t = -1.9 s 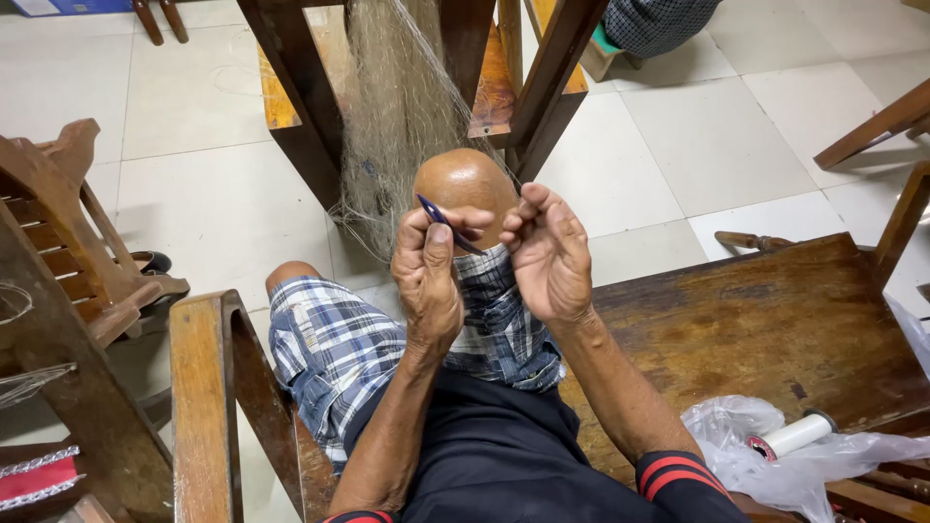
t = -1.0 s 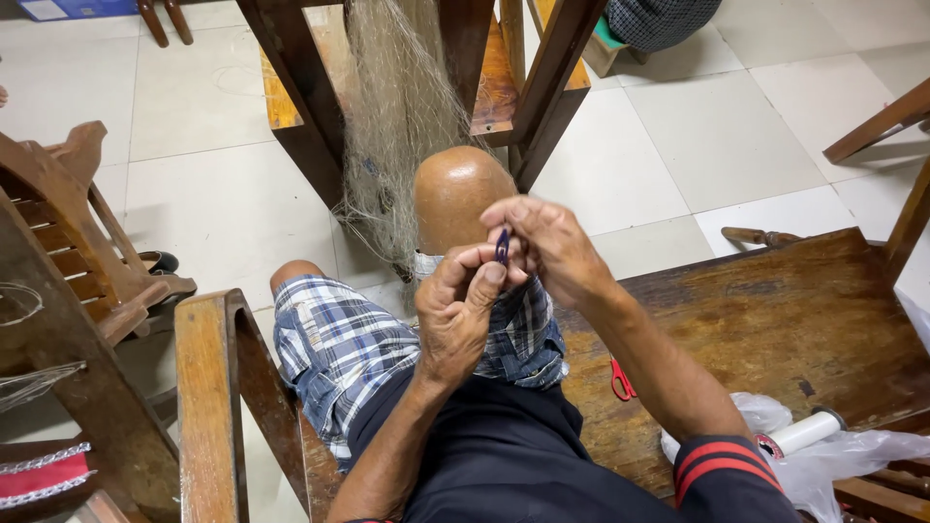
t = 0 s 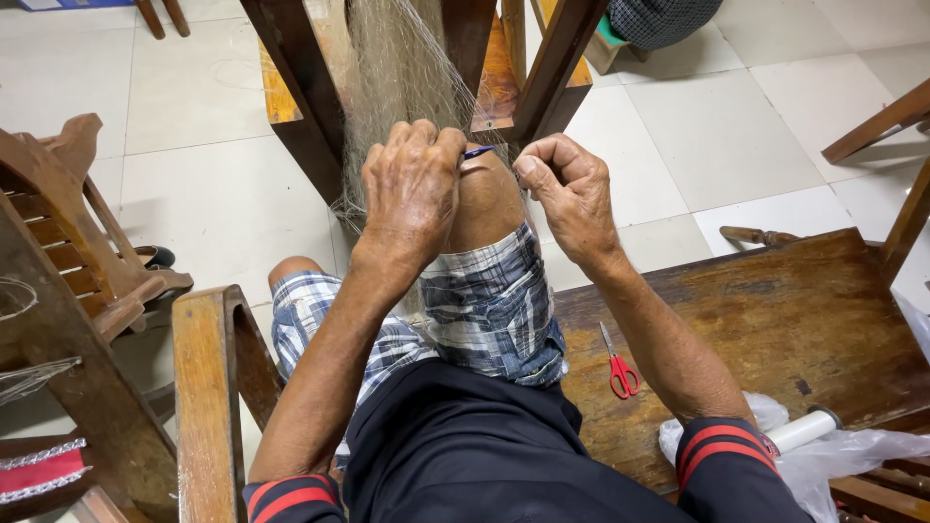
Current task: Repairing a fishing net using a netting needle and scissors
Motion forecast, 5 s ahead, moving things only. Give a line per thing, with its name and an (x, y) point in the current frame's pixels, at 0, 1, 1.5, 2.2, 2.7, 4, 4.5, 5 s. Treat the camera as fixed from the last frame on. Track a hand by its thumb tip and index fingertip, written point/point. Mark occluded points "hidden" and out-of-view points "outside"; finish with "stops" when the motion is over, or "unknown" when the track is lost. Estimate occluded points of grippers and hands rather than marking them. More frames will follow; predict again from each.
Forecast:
blue netting needle: (472, 153) (491, 154) (478, 147) (475, 146) (485, 130) (504, 127) (547, 85) hidden
translucent fishing net: (403, 90) (400, 88) (399, 85) (396, 85) (396, 82) (399, 111) stops
left hand: (453, 155)/(456, 158) (479, 158)/(479, 154) (469, 149)/(471, 144) (464, 148)/(468, 140) (476, 135)/(482, 126) (494, 198)/(441, 143) (493, 239)/(423, 172) (493, 266)/(416, 191)
right hand: (518, 156)/(517, 166) (526, 157)/(525, 166) (524, 154)/(522, 162) (518, 156)/(516, 164) (504, 173)/(504, 182) (545, 91)/(533, 100) (619, 35)/(595, 40) (594, 10)/(574, 46)

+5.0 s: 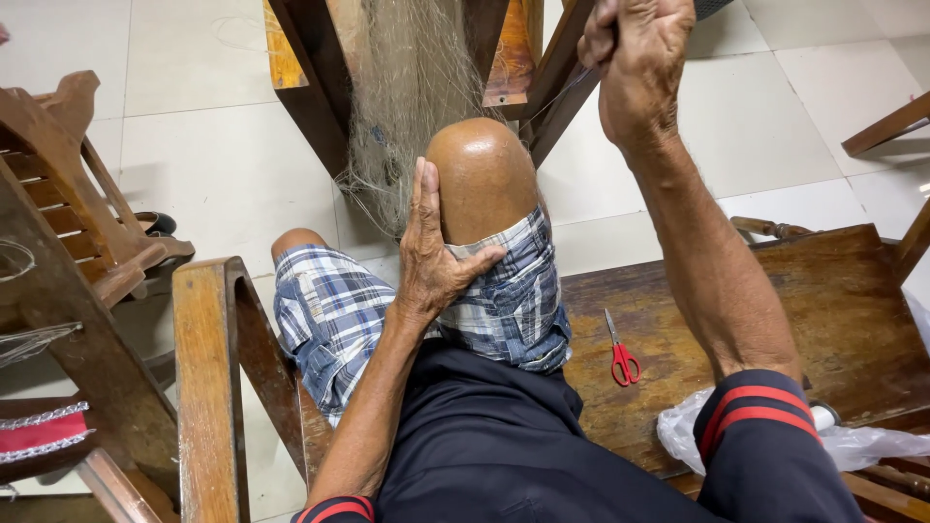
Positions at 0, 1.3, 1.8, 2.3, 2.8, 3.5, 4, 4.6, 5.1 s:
blue netting needle: hidden hidden (610, 68) (589, 72) (566, 103) (573, 100) (577, 101) (575, 104) (580, 108)
left hand: (504, 251)/(428, 169) (496, 261)/(419, 176) (495, 263)/(419, 174) (489, 265)/(414, 174) (491, 268)/(418, 175) (511, 174)/(493, 142) (497, 140)/(484, 148) (509, 164)/(487, 152) (505, 172)/(495, 148)
right hand: outside/(608, 17) (563, 154)/(565, 126) (564, 76)/(566, 91) (563, 37)/(560, 67) (551, 51)/(549, 79) (552, 63)/(552, 89) (558, 57)/(557, 86) (562, 59)/(556, 87) (566, 54)/(562, 83)

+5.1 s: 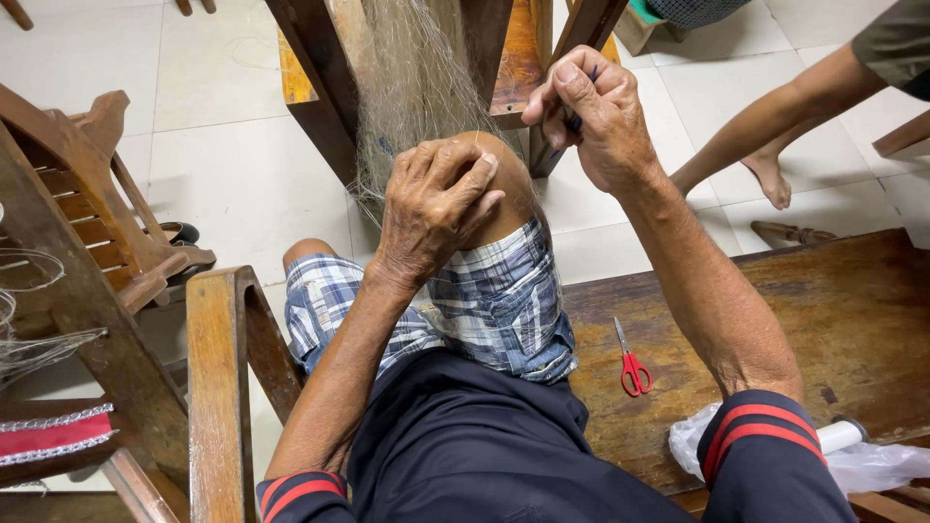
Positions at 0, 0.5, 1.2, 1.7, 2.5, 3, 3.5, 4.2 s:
blue netting needle: (575, 119) (574, 98) (576, 90) (582, 85) (590, 85) (609, 106) (605, 117) (591, 137)
translucent fishing net: (414, 93) (410, 92) (415, 90) (414, 85) (407, 88) (402, 80) stops
left hand: (502, 183)/(491, 160) (496, 182)/(488, 168) (496, 156)/(491, 144) (502, 156)/(502, 150) (478, 168)/(476, 166) (476, 167)/(472, 166) (477, 168)/(471, 165) (472, 162)/(470, 160)
right hand: (559, 66)/(557, 95) (560, 36)/(561, 65) (558, 27)/(558, 60) (569, 20)/(565, 51) (583, 18)/(575, 50) (609, 46)/(604, 77) (607, 63)/(603, 94) (600, 67)/(598, 98)

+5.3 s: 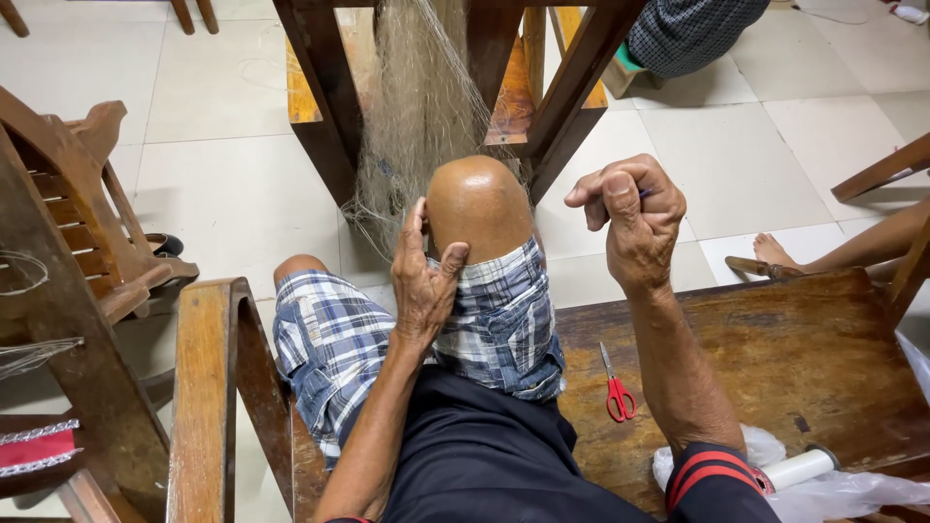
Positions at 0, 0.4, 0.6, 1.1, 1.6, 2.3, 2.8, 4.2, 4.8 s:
blue netting needle: (641, 193) (630, 222) (627, 228) hidden hidden hidden (499, 278) (423, 205) (491, 81)
red-handled scissors: (613, 384) (613, 384) (613, 384) (613, 384) (613, 384) (613, 384) (613, 384) (611, 389) (591, 342)
left hand: (464, 247)/(419, 199) (436, 247)/(429, 253) (425, 248)/(421, 259) (379, 253)/(380, 265) (401, 253)/(385, 242) (501, 268)/(487, 230) (494, 284)/(494, 261) (422, 204)/(432, 183) (496, 69)/(504, 64)
right hand: (615, 171)/(594, 194) (602, 198)/(581, 217) (601, 204)/(581, 222) (579, 233)/(559, 250) (507, 259)/(497, 267) (526, 273)/(498, 236) (508, 298)/(504, 215) (604, 408)/(622, 394) (593, 341)/(577, 335)

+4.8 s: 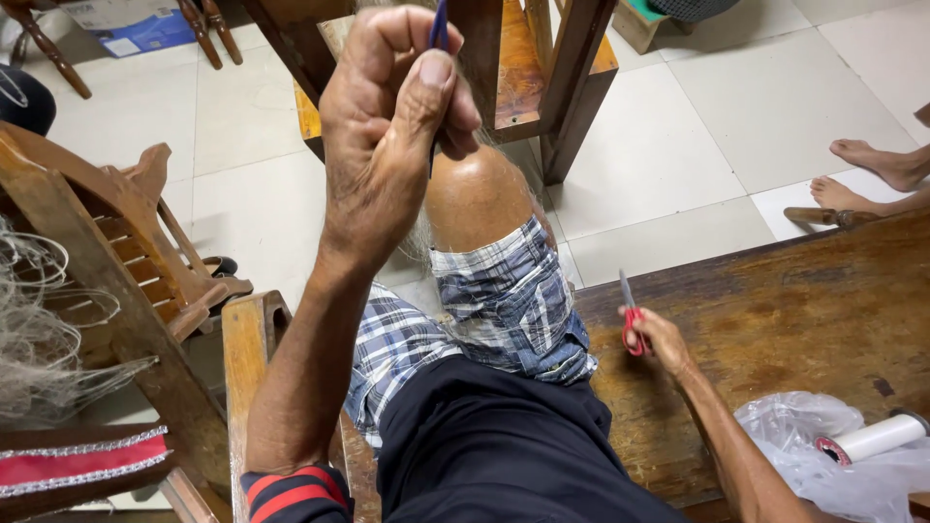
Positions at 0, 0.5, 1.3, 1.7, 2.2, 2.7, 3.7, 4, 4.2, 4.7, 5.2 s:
blue netting needle: (437, 65) (409, 62) hidden hidden hidden hidden (129, 313) (382, 280) (408, 269) (410, 245) (357, 262)
red-handled scissors: (632, 315) (630, 219) (536, 176) (537, 173) (535, 182) (534, 176) (669, 294) (673, 325) (671, 331) stops
left hand: (437, 53)/(450, 45) (408, 56)/(423, 47) outside/(524, 82) (486, 2)/(516, 99) (457, 0)/(509, 74) (454, 5)/(510, 80) (130, 319)/(128, 317) (398, 268)/(394, 262) (425, 255)/(416, 249) (435, 232)/(422, 228) (374, 247)/(377, 260)
right hand: (634, 314)/(617, 309) (642, 242)/(618, 212) (565, 199)/(553, 163) (559, 190)/(553, 159) (559, 197)/(554, 170) (559, 186)/(556, 169) (657, 304)/(685, 295) (667, 342)/(685, 330) (665, 345)/(679, 332) (663, 340)/(675, 348) (528, 230)/(542, 190)

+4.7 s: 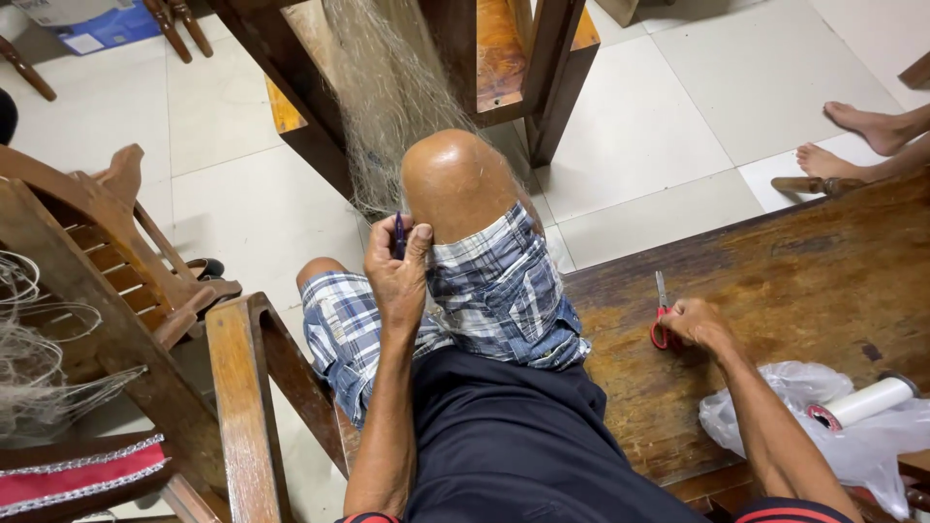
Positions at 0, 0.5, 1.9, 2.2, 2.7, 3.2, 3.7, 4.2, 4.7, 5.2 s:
blue netting needle: (398, 237) (344, 258) (278, 316) (270, 316) (255, 319) (245, 329) (253, 326) (299, 325) (327, 336) (457, 363)
translucent fishing net: (392, 94) (392, 94) (392, 94) (392, 94) (383, 145) (385, 144) (390, 147) (386, 149) (375, 151) (387, 133)
left hand: (423, 223)/(409, 218) (360, 241)/(365, 254) (300, 284)/(298, 291) (294, 286)/(292, 293) (276, 288)/(274, 294) (269, 293)/(265, 294) (275, 293)/(274, 294) (318, 301)/(326, 297) (343, 321)/(360, 309) (481, 377)/(491, 316)
right hand: (657, 318)/(670, 327) (517, 216)/(531, 174) (469, 267)/(477, 187) (444, 216)/(432, 150) (457, 211)/(448, 168) (485, 342)/(463, 308) (499, 312)/(466, 320) (486, 370)/(469, 371) (529, 392)/(508, 389) (506, 402)/(486, 391)

